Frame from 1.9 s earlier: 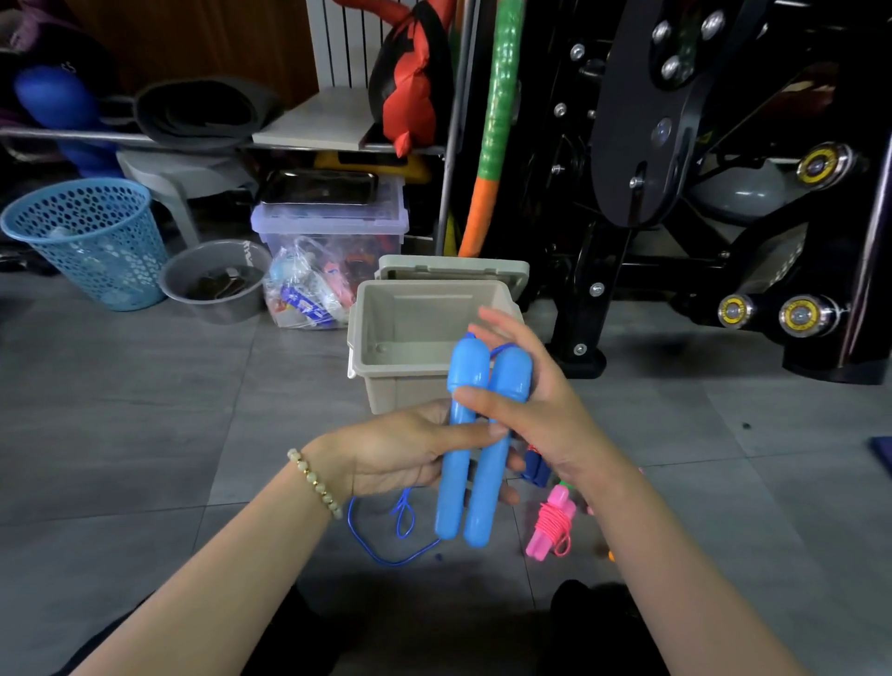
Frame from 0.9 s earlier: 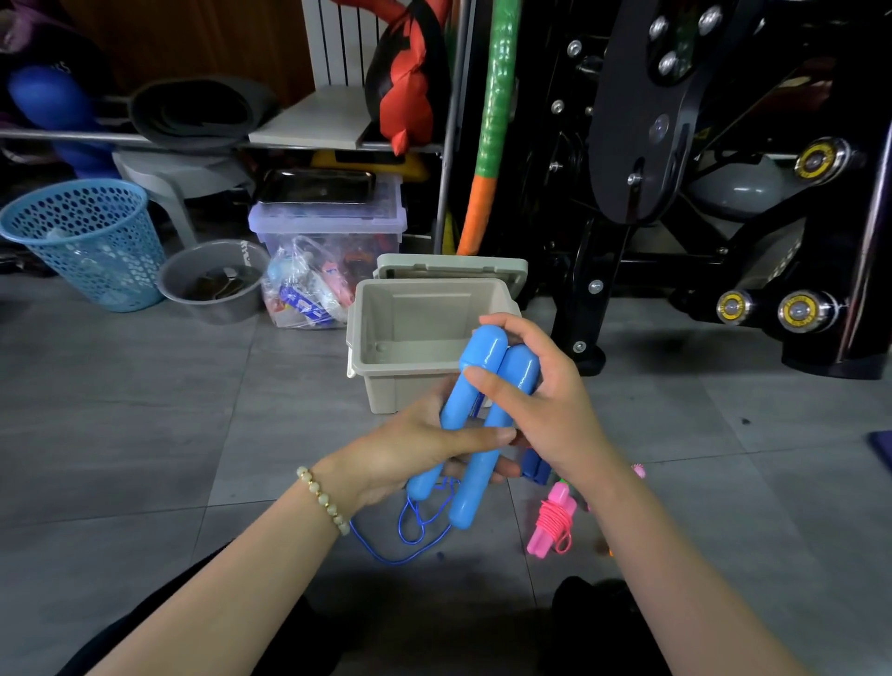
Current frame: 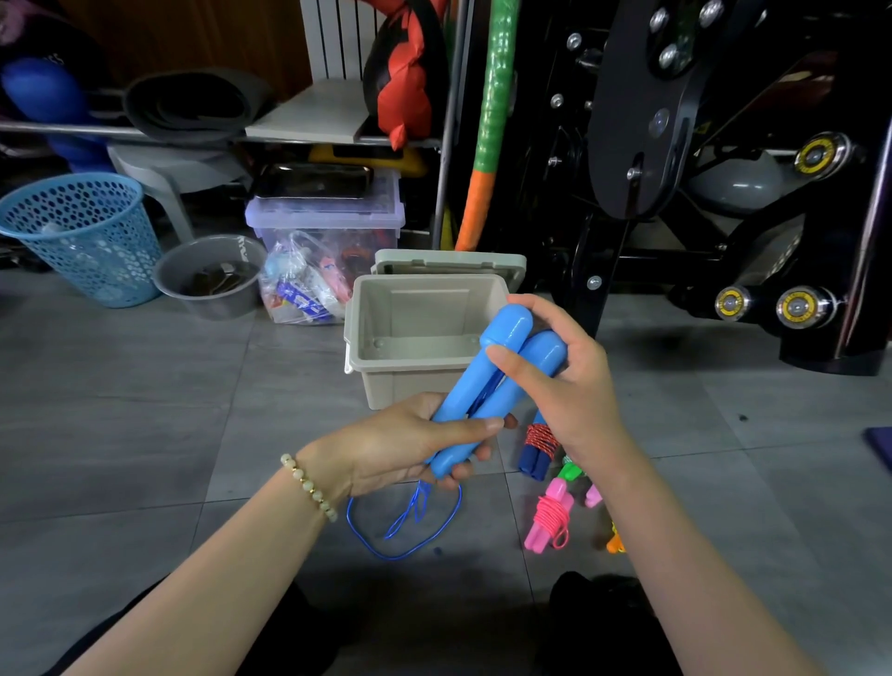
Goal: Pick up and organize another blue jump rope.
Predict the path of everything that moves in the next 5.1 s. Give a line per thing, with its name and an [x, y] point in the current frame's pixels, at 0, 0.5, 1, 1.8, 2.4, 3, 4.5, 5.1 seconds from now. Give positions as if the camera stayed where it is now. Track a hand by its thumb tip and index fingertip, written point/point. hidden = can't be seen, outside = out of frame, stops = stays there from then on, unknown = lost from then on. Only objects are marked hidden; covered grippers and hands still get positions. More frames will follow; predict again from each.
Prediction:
light blue jump rope: [485, 390] [434, 336] [293, 203] [449, 442] [442, 492] [383, 345] [383, 435] [420, 518]
left hand: [503, 424]/[515, 426] [466, 360]/[476, 380] [342, 237]/[355, 275] [449, 458]/[316, 445] [447, 483]/[384, 443] [350, 240]/[406, 422] [430, 441]/[390, 447] [457, 544]/[350, 507]
right hand: [490, 349]/[504, 304] [488, 394]/[423, 403] [448, 380]/[479, 386] unknown

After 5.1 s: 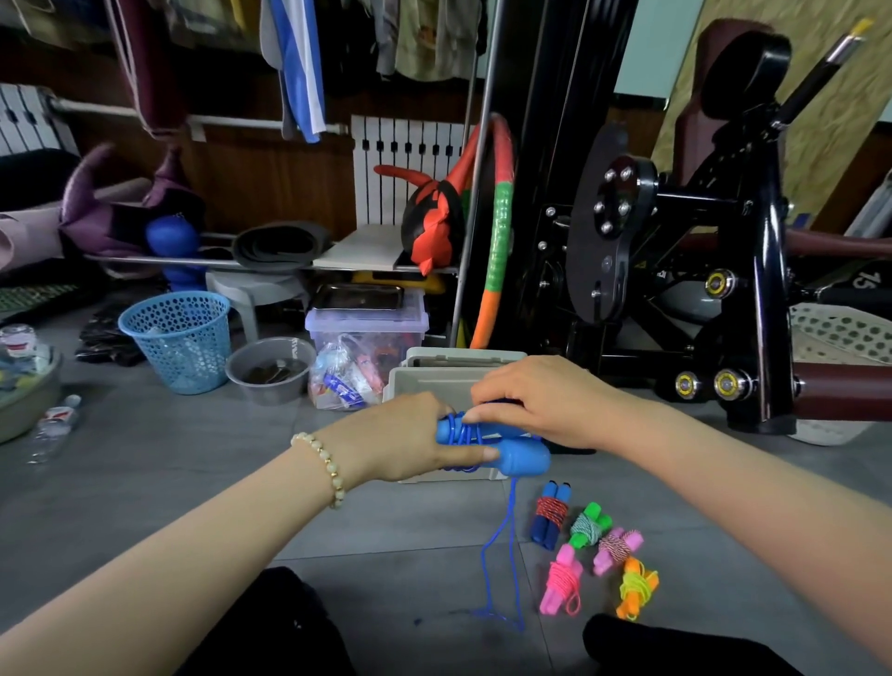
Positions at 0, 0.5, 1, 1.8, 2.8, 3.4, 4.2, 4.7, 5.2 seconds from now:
light blue jump rope: [479, 442] [493, 466] [456, 413] [471, 416] [465, 441] [492, 471] [463, 429] [468, 453] [445, 412]
left hand: [497, 452]/[440, 453] [500, 474]/[445, 477] [464, 392]/[459, 446] [479, 376]/[478, 432] [485, 462]/[467, 445] [507, 485]/[490, 470] [479, 404]/[479, 442] [488, 424]/[480, 487] [457, 385]/[462, 396]
right hand: [460, 413]/[499, 424] [454, 416]/[511, 434] [490, 404]/[489, 374] [459, 419]/[466, 425] [472, 409]/[478, 416] [473, 430]/[502, 445] [468, 444]/[456, 425] [453, 460]/[450, 469] [458, 428]/[460, 423]

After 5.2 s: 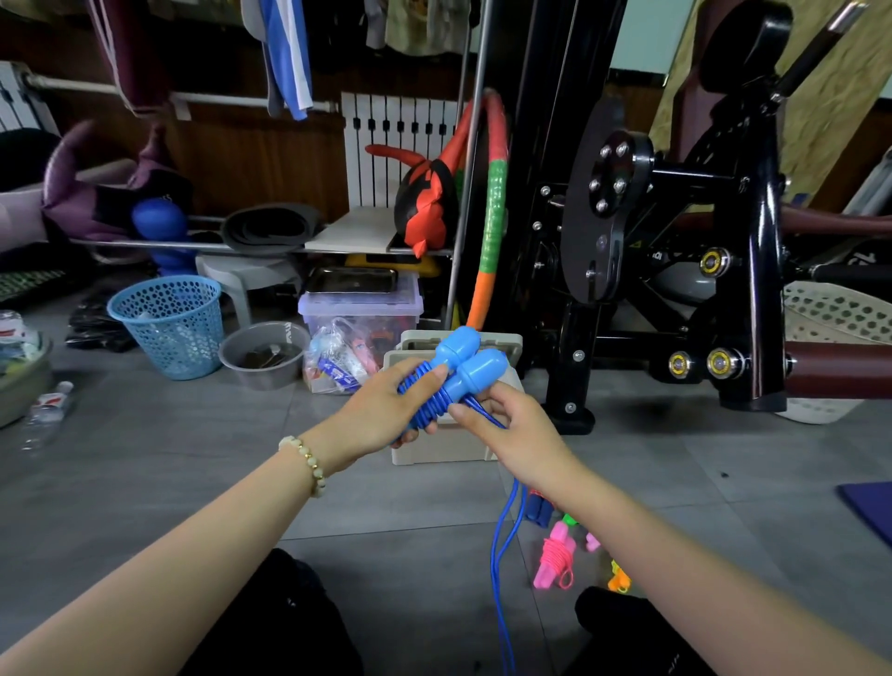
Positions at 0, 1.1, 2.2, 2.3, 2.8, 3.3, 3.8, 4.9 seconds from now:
light blue jump rope: [436, 390] [455, 443] [468, 443] [468, 440] [466, 431] [420, 395] [459, 426] [443, 451]
left hand: [448, 362]/[453, 374] [481, 450]/[435, 450] [493, 405]/[493, 452] [495, 405]/[492, 455] [482, 386]/[484, 446] [430, 381]/[427, 390] [479, 437]/[468, 417] [461, 418]/[464, 451]
right hand: [449, 406]/[451, 401] [460, 438]/[474, 418] [460, 448]/[440, 397] [462, 444]/[439, 396] [461, 431]/[474, 440] [464, 431]/[460, 448] [473, 395]/[482, 409] [476, 404]/[473, 393]

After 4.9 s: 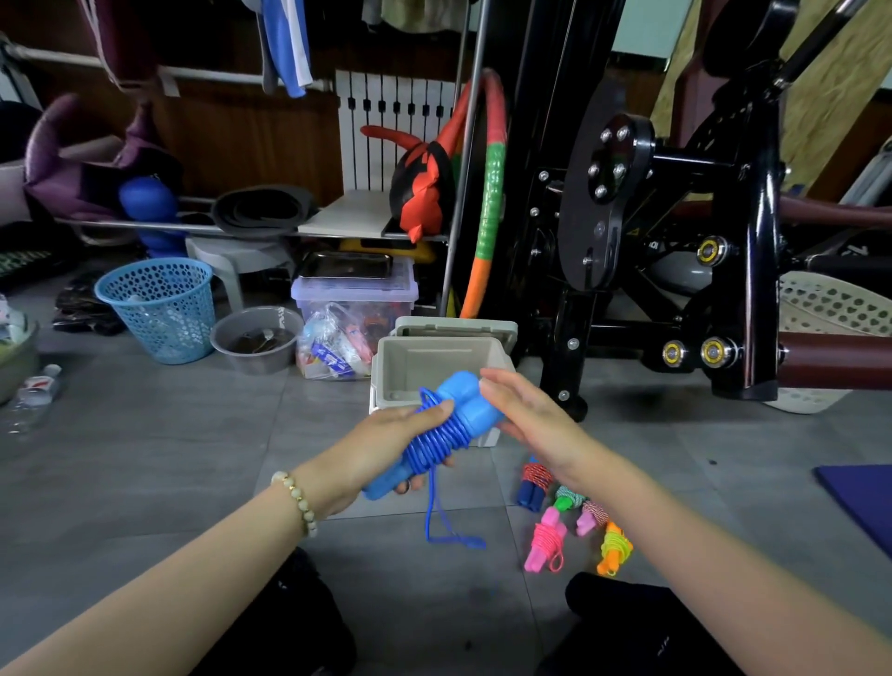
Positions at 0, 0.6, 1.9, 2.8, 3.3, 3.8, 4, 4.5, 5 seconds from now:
light blue jump rope: [438, 436] [448, 440] [451, 423] [434, 424] [457, 442] [448, 419] [429, 382] [443, 408] [491, 445]
left hand: [456, 403]/[458, 436] [466, 391]/[488, 463] [486, 430]/[457, 439] [434, 384]/[452, 442] [466, 396]/[483, 468] [455, 379]/[462, 442] [433, 354]/[444, 398] [451, 357]/[449, 442] [501, 471]/[477, 481]
right hand: [472, 389]/[468, 378] [447, 458]/[445, 430] [449, 410]/[479, 414] [470, 411]/[472, 379] [451, 452]/[426, 417] [440, 418]/[451, 418] [439, 421]/[432, 405] [456, 412]/[465, 402] [440, 385]/[465, 391]

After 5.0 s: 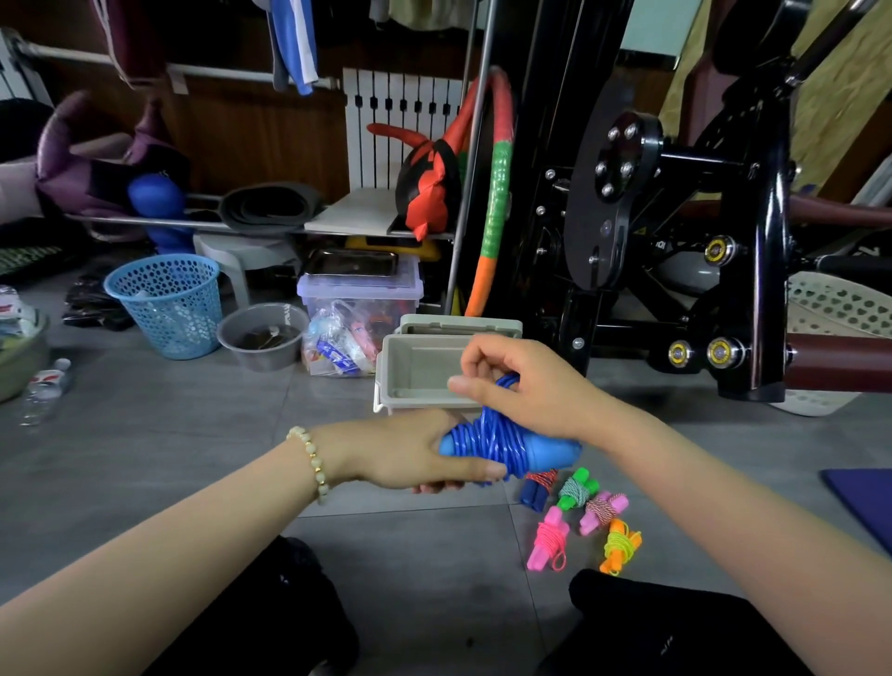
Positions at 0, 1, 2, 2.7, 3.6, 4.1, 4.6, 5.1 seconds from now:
light blue jump rope: [495, 442] [473, 455] [453, 429] [429, 374] [457, 389] [463, 372] [464, 392] [468, 397]
left hand: [505, 467]/[480, 477] [476, 436]/[459, 475] [448, 398]/[470, 466] [429, 357]/[450, 381] [456, 370]/[469, 390] [457, 355]/[467, 371] [466, 372]/[469, 393] [476, 384]/[463, 364]
right hand: [445, 381]/[469, 387] [458, 392]/[434, 414] [450, 443]/[437, 421] [475, 382]/[464, 386] [481, 370]/[477, 365] [469, 364]/[474, 354] [468, 392]/[474, 389] [481, 389]/[484, 394]

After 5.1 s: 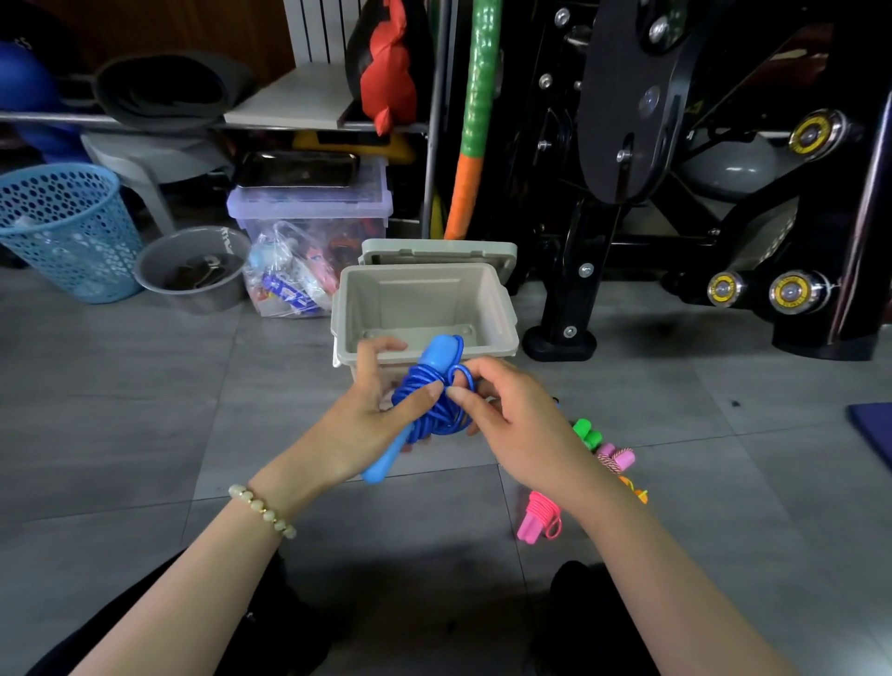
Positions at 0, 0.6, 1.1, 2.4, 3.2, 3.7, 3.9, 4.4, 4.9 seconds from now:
light blue jump rope: [426, 400] [414, 418] [415, 405] [425, 409] [427, 409] [429, 413] [429, 411] [431, 412] [427, 404]
left hand: [438, 381]/[418, 346] [424, 396]/[435, 402] [413, 372]/[423, 382] [428, 382]/[435, 387] [432, 380]/[437, 388] [439, 389]/[443, 377] [438, 385]/[441, 381] [429, 378]/[420, 364] [431, 366]/[451, 389]
right hand: [448, 385]/[453, 390] [431, 397]/[438, 396] [446, 371]/[446, 361] [442, 377]/[468, 374] [437, 392]/[435, 380] [454, 381]/[453, 391] [453, 383]/[450, 390] [451, 379]/[444, 386] [449, 363]/[441, 380]

